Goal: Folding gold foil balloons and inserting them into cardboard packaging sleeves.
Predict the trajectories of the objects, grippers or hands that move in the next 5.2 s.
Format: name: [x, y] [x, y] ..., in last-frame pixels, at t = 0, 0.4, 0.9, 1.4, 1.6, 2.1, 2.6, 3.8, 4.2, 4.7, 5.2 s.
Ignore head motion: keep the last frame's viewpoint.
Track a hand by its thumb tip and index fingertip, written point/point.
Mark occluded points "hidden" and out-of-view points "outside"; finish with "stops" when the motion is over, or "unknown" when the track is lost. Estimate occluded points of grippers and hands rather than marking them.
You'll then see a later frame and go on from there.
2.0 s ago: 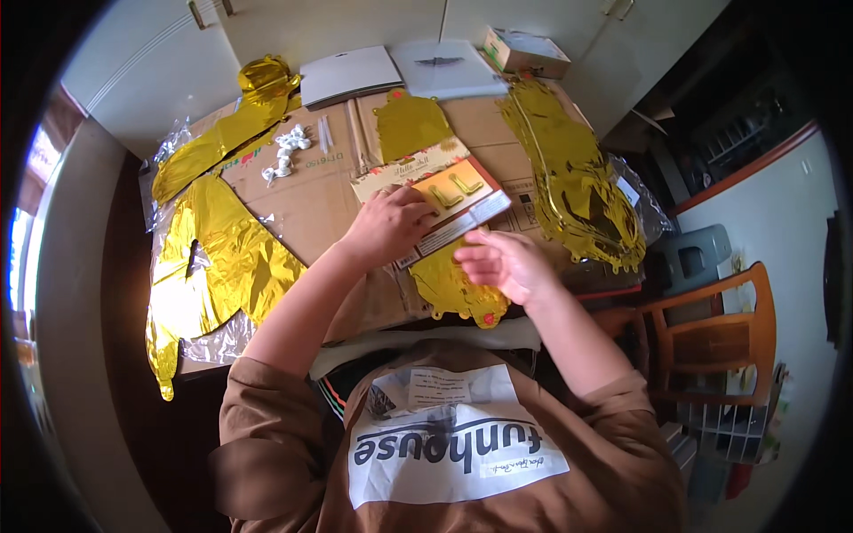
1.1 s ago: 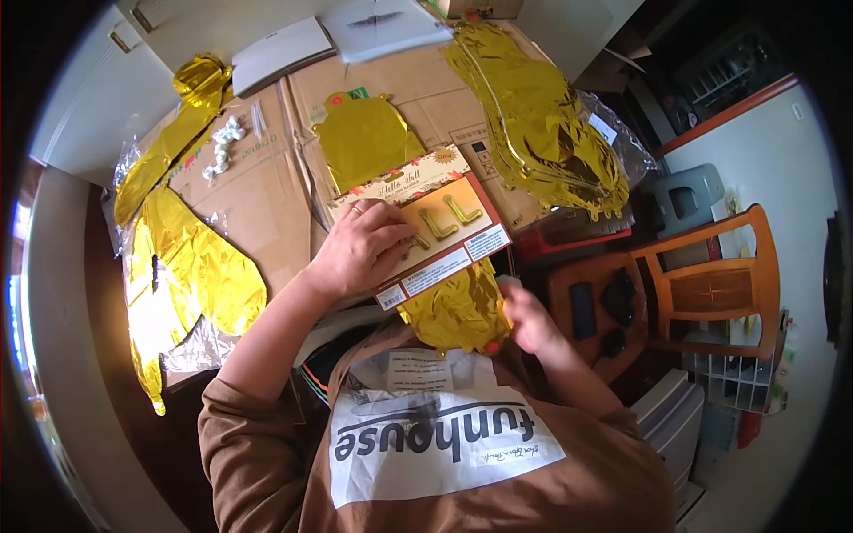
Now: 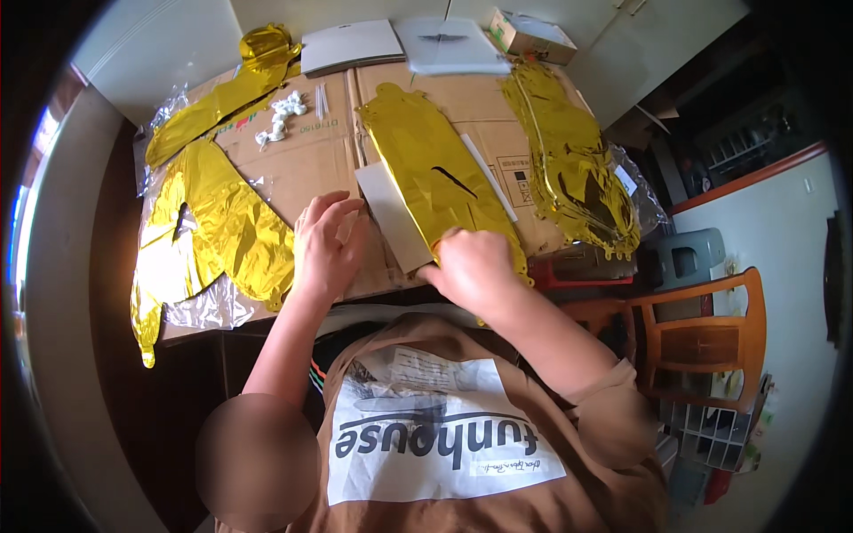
printed cardboard packaging card with white back: [397, 216] [381, 191] [389, 212] [386, 216] [386, 215] [386, 216] [392, 230] [397, 220] [398, 217] [400, 235] [440, 211]
gold foil letter balloon: [437, 180] [442, 204] [450, 237] [444, 233] [442, 216] [441, 213] [447, 219] [452, 213] [454, 212] [455, 225] [475, 63]
left hand: [360, 219]/[357, 204] [423, 244]/[420, 224] [426, 289]/[420, 259] [420, 297]/[419, 264] [413, 294]/[416, 264] [405, 292]/[411, 264] [410, 297]/[419, 281] [406, 297]/[421, 270] [408, 291]/[423, 268] [411, 301]/[422, 288] [397, 112]/[425, 98]
right hand: [435, 273]/[457, 261] [496, 216]/[490, 194] [499, 268]/[497, 234] [491, 280]/[493, 240] [492, 280]/[490, 244] [497, 266]/[490, 244] [506, 274]/[502, 259] [495, 286]/[490, 255] [496, 283]/[491, 255] [512, 283]/[507, 266] [554, 118]/[548, 100]

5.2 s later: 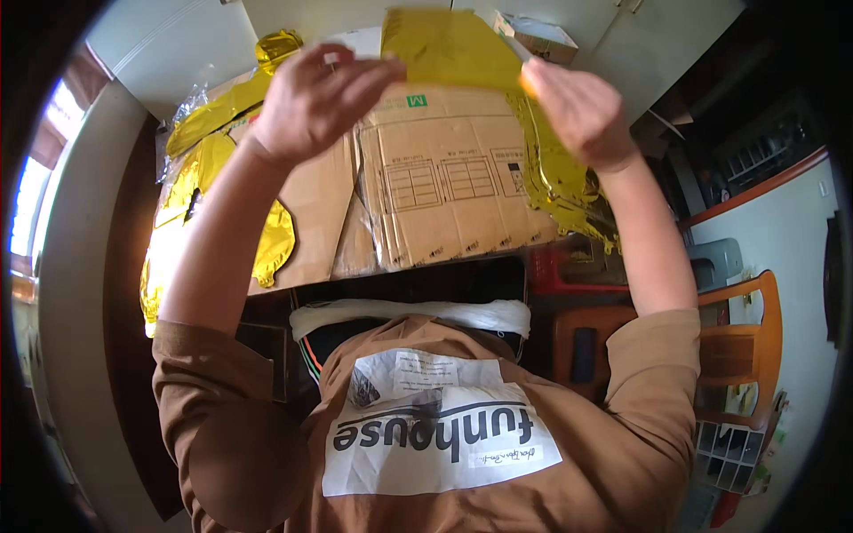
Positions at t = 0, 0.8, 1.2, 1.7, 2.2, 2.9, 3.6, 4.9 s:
printed cardboard packaging card with white back: [432, 199] [492, 168] [495, 183] [500, 151] [594, 223] [505, 215] [503, 177] [507, 206]
gold foil letter balloon: [446, 51] [439, 153] [441, 152] [443, 151] [444, 156] [444, 163] [443, 170] [453, 182]
left hand: [377, 98]/[399, 83] [460, 212]/[448, 166] unknown
right hand: [533, 100]/[524, 82] [505, 223]/[495, 207] [506, 166]/[512, 163] [516, 136]/[520, 139] [641, 193]/[644, 201] [504, 183]/[512, 192] [458, 243]/[473, 193] [427, 305]/[427, 246]

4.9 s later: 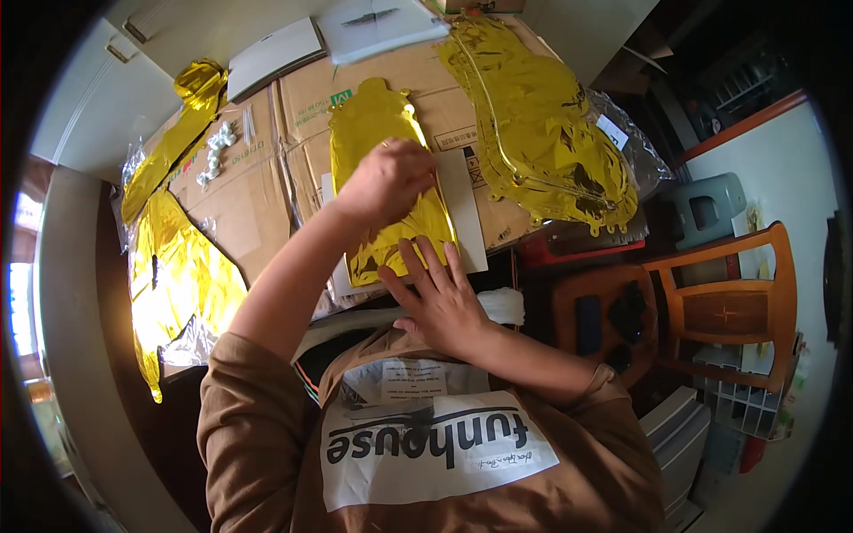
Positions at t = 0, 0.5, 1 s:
left hand: [430, 181]/[437, 164] [382, 118]/[378, 108] [345, 200]/[345, 165]

